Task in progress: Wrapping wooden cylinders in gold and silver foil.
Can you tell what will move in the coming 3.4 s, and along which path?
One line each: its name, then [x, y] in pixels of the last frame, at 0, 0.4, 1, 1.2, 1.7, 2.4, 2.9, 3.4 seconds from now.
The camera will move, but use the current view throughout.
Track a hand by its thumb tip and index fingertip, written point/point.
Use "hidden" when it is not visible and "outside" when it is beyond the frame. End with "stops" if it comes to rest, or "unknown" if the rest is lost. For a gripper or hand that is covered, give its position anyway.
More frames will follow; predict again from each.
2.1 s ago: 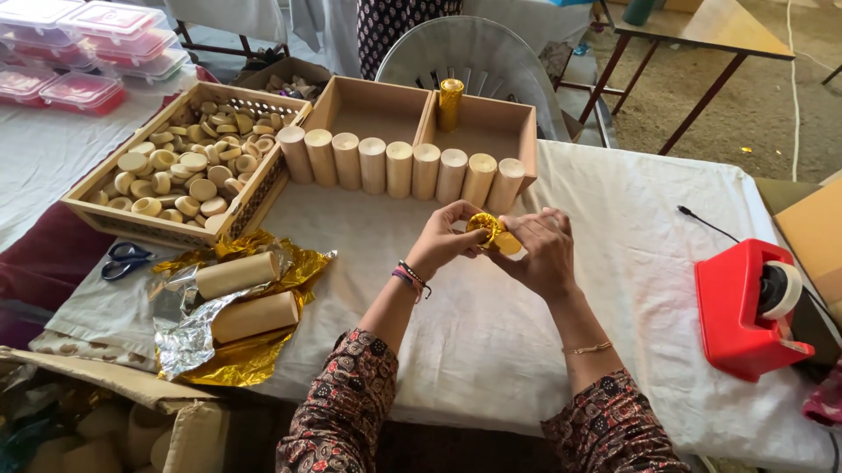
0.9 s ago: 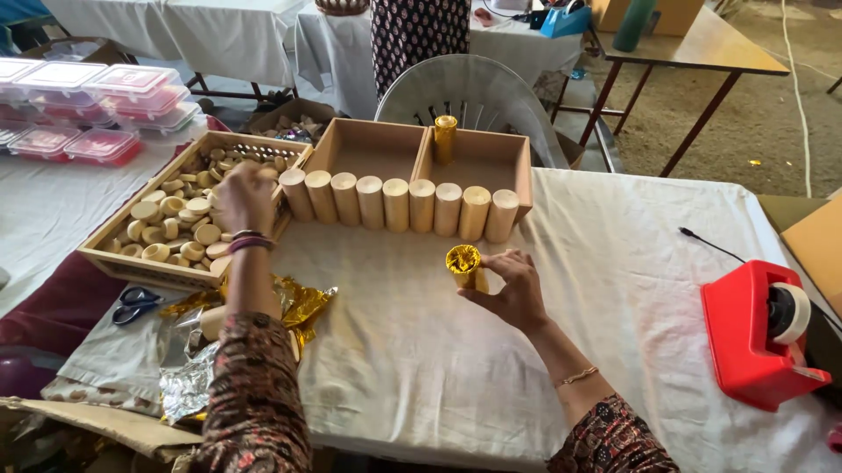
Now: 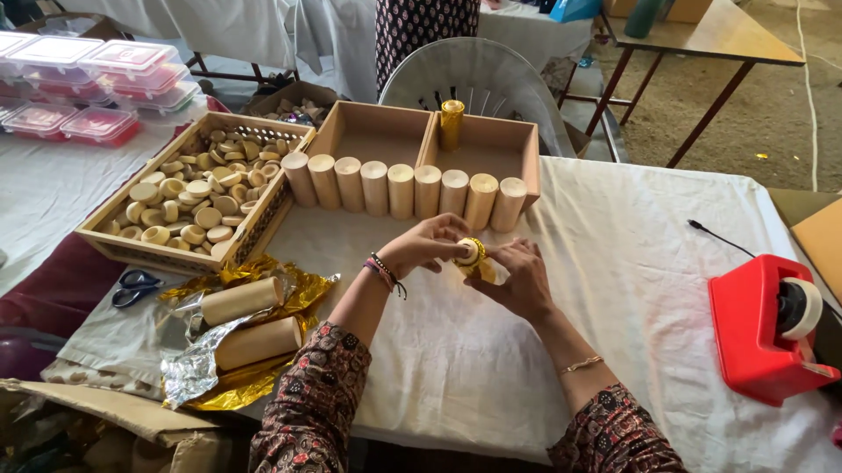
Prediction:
gold foil-wrapped cylinder: [476, 260] [480, 259] [482, 262] [484, 261] [478, 262] [526, 162] [487, 122] [477, 112]
round wooden cap: [466, 251] [468, 248] [473, 256] [475, 254] [474, 253] [545, 142] [490, 101] [480, 98]
left hand: [470, 249]/[469, 234] [472, 244]/[488, 243] [481, 249]/[488, 249] [484, 247]/[492, 247] [482, 245]/[490, 244] [475, 268]/[470, 245] stops
right hand: [468, 282]/[480, 250] [471, 280]/[480, 245] [474, 280]/[484, 253] [473, 280]/[482, 251] [473, 281]/[483, 252] [520, 184]/[536, 168] [486, 140]/[501, 120] [471, 134]/[486, 120]

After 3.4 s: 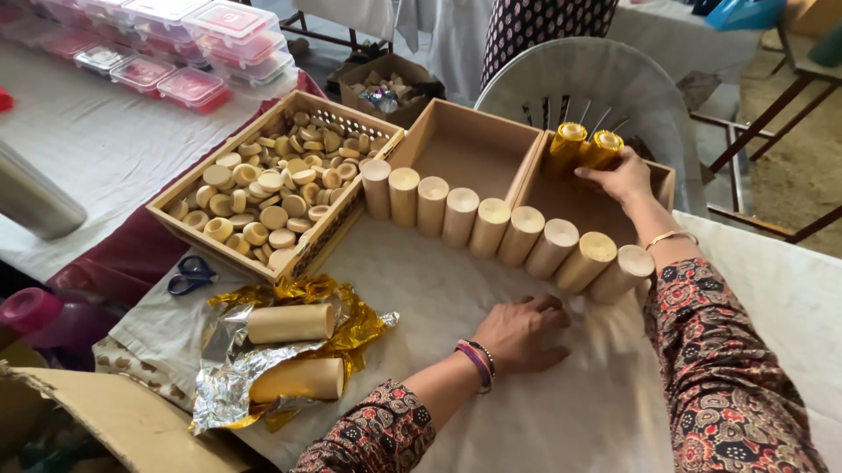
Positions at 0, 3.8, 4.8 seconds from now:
gold foil-wrapped cylinder: [599, 155] [580, 160] [580, 160]
left hand: [565, 355]/[563, 325] outside outside
right hand: [578, 169]/[600, 154] [586, 439]/[591, 390] [587, 441]/[592, 392]

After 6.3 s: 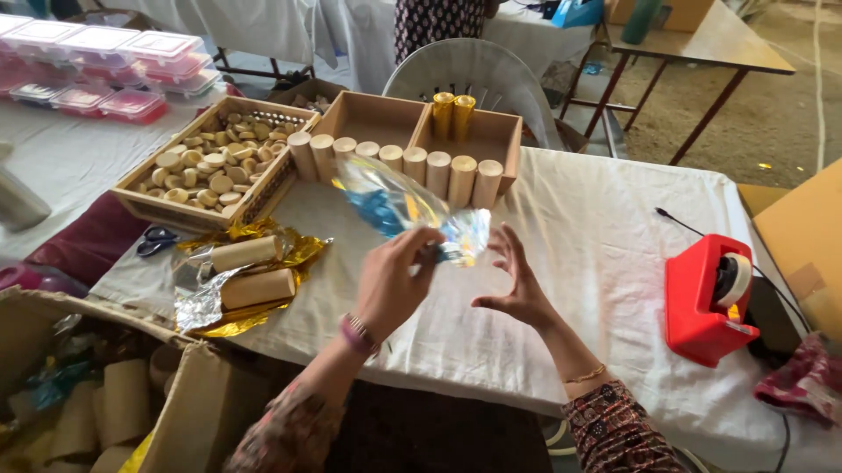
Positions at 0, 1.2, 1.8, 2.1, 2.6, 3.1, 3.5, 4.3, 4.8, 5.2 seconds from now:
blue and silver foil sheet: [405, 213] [487, 219] [424, 223] [437, 200] [432, 237] [433, 262] stops
left hand: [433, 252]/[436, 238] [429, 233]/[428, 228] [384, 197]/[379, 171] [438, 273]/[461, 257] [439, 296]/[450, 289] [438, 311]/[446, 307] [376, 256]/[376, 228] [420, 324]/[414, 289] [430, 259]/[444, 252] [419, 231]/[397, 212]
right hand: [471, 300]/[497, 229] [546, 228]/[540, 233] [519, 242]/[544, 216] [501, 226]/[506, 203] [514, 226]/[520, 220] [439, 287]/[441, 250] [429, 299]/[443, 243] [449, 257]/[455, 238] [444, 271]/[448, 247] [437, 281]/[428, 252]

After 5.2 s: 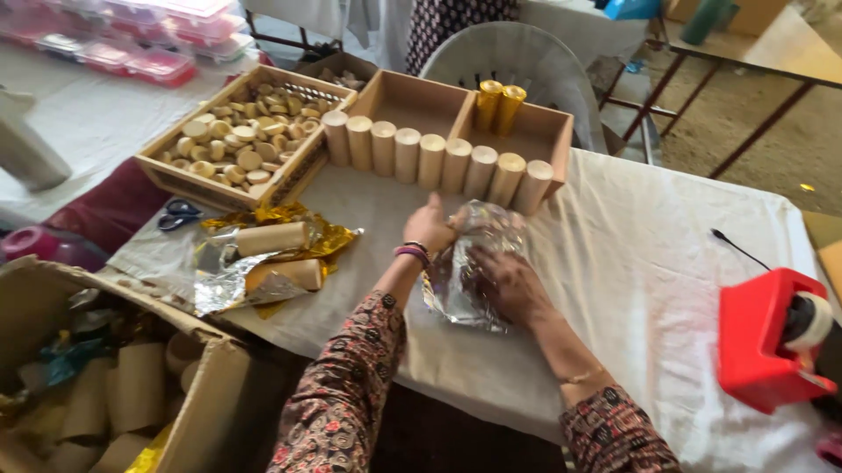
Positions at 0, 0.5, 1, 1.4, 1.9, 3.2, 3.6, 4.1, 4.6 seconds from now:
blue and silver foil sheet: [475, 264] [479, 262] [478, 266] [481, 263] [484, 271] [490, 245] [480, 243] [479, 249] [477, 253]
wooden cylinder: [531, 188] [531, 188] [531, 188] [527, 180] [471, 233] [469, 283] [467, 277] [468, 269] hidden
left hand: [458, 226]/[436, 204] [451, 212]/[436, 166] [485, 244]/[480, 221] [493, 255]/[479, 213] [487, 256]/[483, 215] [441, 299]/[442, 287] [440, 280]/[440, 261] [438, 271]/[442, 260] [442, 269]/[439, 259]
right hand: [477, 283]/[470, 250] [463, 298]/[476, 246] [479, 283]/[491, 245] [534, 188]/[558, 166] [483, 252]/[490, 224] [473, 290]/[467, 268] [486, 336]/[470, 261] [495, 274]/[497, 268] [495, 265]/[503, 270]

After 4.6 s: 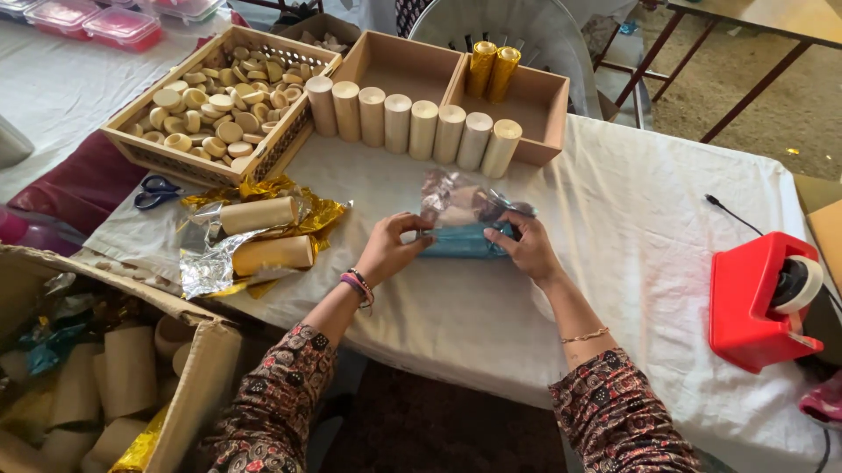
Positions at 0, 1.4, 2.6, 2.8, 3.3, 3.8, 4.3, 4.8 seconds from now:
left hand: [432, 238]/[429, 229] [425, 231]/[424, 220] [437, 269]/[444, 241] [438, 274]/[448, 246] [440, 263]/[441, 236] [429, 212]/[411, 172] [426, 249]/[431, 224] [428, 211]/[412, 172]
right hand: [486, 233]/[493, 237] [447, 274]/[443, 244] [484, 233]/[485, 223] [457, 261]/[456, 241] [444, 262]/[452, 233] [445, 238]/[448, 224] [445, 228]/[449, 221] [446, 218]/[445, 207]

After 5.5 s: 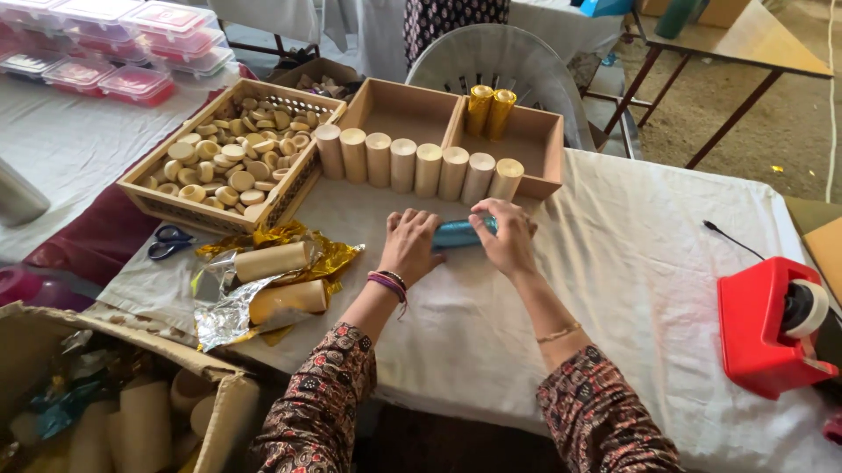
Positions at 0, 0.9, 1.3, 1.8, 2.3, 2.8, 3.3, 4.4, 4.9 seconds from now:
blue and silver foil sheet: [460, 233] [508, 193] [558, 181] [548, 188] [538, 180] [498, 200] [471, 196] [482, 198] [482, 213]
left hand: [444, 260]/[438, 227] [478, 231]/[479, 231] [514, 219]/[526, 223] [519, 240]/[528, 232] [524, 234]/[521, 222] [499, 218]/[505, 203] [494, 211]/[499, 205] [459, 186]/[489, 169] [462, 197]/[473, 190]
right hand: [471, 217]/[474, 212] [517, 224]/[496, 220] [554, 219]/[531, 202] [533, 226]/[522, 208] [524, 224]/[520, 197] [500, 236]/[499, 216] [477, 242]/[489, 208] [487, 249]/[491, 238] [490, 252]/[489, 242]

